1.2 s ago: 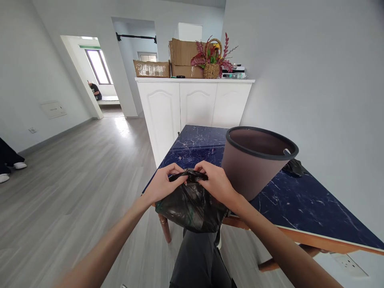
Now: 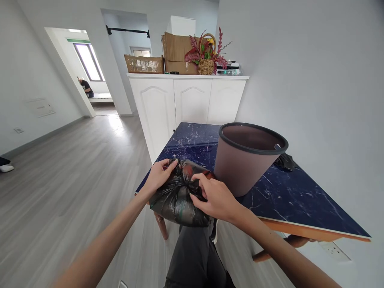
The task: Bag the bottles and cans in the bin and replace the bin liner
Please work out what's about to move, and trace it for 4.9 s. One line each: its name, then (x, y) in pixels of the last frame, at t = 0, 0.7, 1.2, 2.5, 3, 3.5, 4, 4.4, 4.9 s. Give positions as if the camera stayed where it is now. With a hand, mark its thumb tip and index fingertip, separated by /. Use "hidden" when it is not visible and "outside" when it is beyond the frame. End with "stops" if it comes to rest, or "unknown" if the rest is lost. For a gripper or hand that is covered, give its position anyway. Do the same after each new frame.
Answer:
filled black trash bag: (182, 196) (204, 239) (365, 216) (319, 180) stops
black plastic bin liner: (285, 162) (285, 162) (285, 162) (285, 162) (285, 162) (284, 145) (296, 143) (313, 141) outside
left hand: (180, 161)/(173, 172) (157, 165)/(157, 171) (173, 171)/(171, 176) (175, 170)/(170, 175) (173, 169)/(168, 173) (173, 169)/(168, 172) (173, 171)/(168, 173) (173, 171)/(169, 175) (240, 196)/(236, 204)
right hand: (194, 195)/(191, 183) (233, 219)/(233, 224) outside (295, 215)/(284, 214) (284, 203)/(276, 203) (272, 158)/(266, 159) unknown

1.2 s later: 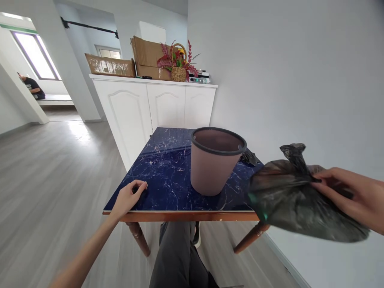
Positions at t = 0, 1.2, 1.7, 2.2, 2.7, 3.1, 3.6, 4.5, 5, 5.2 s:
filled black trash bag: (300, 200) (273, 175) stops
black plastic bin liner: (250, 158) (250, 158) (250, 158) (247, 148) (253, 146) (262, 144) (343, 198) (235, 220) (262, 220) (272, 217)
left hand: (148, 183)/(146, 188) (150, 181)/(145, 187) (148, 181)/(143, 186) (148, 181)/(143, 184) (148, 182)/(144, 186) (148, 183)/(144, 188) (211, 200)/(208, 208) (203, 226)/(195, 256) (214, 223)/(209, 246) (210, 227)/(194, 209)
right hand: (315, 187)/(312, 182) (259, 208)/(251, 208) (250, 198)/(245, 200) (239, 159)/(235, 161) unknown

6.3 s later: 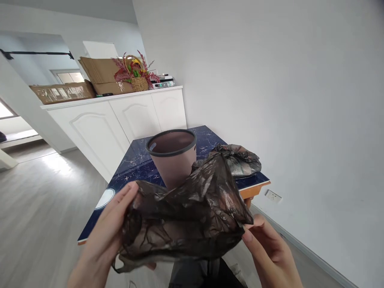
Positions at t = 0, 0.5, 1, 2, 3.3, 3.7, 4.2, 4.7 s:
black plastic bin liner: (189, 216) (162, 212) (171, 207) (148, 151) (175, 153) (167, 156) (172, 161) (167, 160)
left hand: (150, 190)/(150, 188) (104, 178)/(116, 182) (134, 180)/(133, 189) unknown
right hand: (243, 228)/(242, 232) (231, 218)/(229, 222) (240, 217)/(247, 209) (157, 144)/(160, 130) (165, 154)/(166, 149) (160, 152)/(159, 154) (191, 193)/(194, 197) (174, 170)/(164, 151)

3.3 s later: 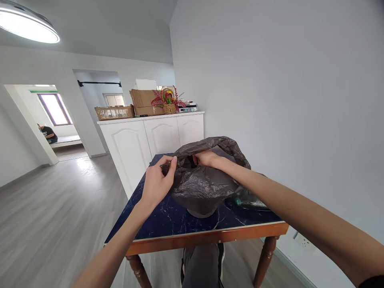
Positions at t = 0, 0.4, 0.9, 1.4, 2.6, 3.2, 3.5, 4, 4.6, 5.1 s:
mauve waste bin: (202, 196) (202, 196) (202, 196) (202, 196) (203, 184) (201, 181) (205, 167) (229, 158) (233, 157) (233, 157)
black plastic bin liner: (205, 171) (201, 173) (203, 178) (201, 177) (202, 178) (200, 178) (205, 162) (230, 153) (234, 153) (234, 153)
left hand: (177, 160)/(178, 167) (168, 154)/(170, 161) (168, 168)/(168, 173) (180, 172)/(183, 161) (196, 195)/(181, 171) (167, 198)/(163, 191) (170, 204)/(167, 197) (171, 207)/(169, 200) stops
right hand: (193, 170)/(193, 166) (196, 169)/(193, 170) (221, 211)/(221, 216) (209, 186)/(200, 169) (219, 205)/(221, 173) (206, 175)/(203, 172) (205, 158)/(204, 156) (224, 148)/(227, 145) (198, 194)/(199, 186) unknown

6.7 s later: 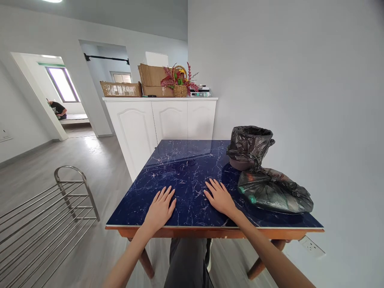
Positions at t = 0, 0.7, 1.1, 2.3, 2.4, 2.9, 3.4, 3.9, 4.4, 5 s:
filled black trash bag: (274, 191) (274, 191) (274, 191) (224, 196) (213, 196) (202, 201) (197, 195) (190, 198) (194, 197) (191, 205)
left hand: (175, 202)/(177, 190) (175, 201)/(176, 190) (175, 202)/(176, 190) (175, 200)/(177, 193) (174, 195)/(178, 191) (190, 194)/(196, 186) (176, 174)/(177, 173) (173, 166)/(169, 172) (164, 181)/(160, 180) (170, 216)/(163, 225)
right hand: (205, 192)/(206, 183) (205, 192)/(206, 183) (219, 203)/(215, 192) (227, 188)/(228, 188) (216, 187)/(216, 187) (208, 197)/(200, 189) (225, 178)/(220, 175) (203, 188)/(193, 178) (186, 224)/(180, 225) (202, 226)/(192, 227)

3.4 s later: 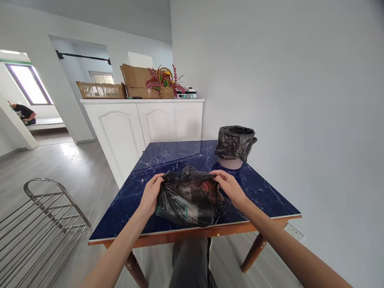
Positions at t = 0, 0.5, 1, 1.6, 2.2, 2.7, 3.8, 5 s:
filled black trash bag: (188, 198) (181, 202) (185, 200) (183, 209) (185, 208) (183, 204) (181, 203) (188, 199)
clear bottle with teal cap: hidden hidden hidden (171, 214) (171, 215) (147, 188) (139, 162) (139, 162)
left hand: (166, 178)/(167, 177) (161, 170)/(158, 177) (153, 186)/(149, 186) (161, 223)/(154, 233) (162, 220)/(160, 213) (122, 168)/(129, 167) (138, 147)/(133, 146) (165, 203)/(163, 192)
right hand: (214, 178)/(210, 175) (193, 190)/(183, 180) (177, 229)/(172, 230) (194, 229)/(185, 231) (198, 226)/(197, 224) (206, 208)/(203, 207) (207, 202)/(204, 203) (208, 204)/(206, 204)

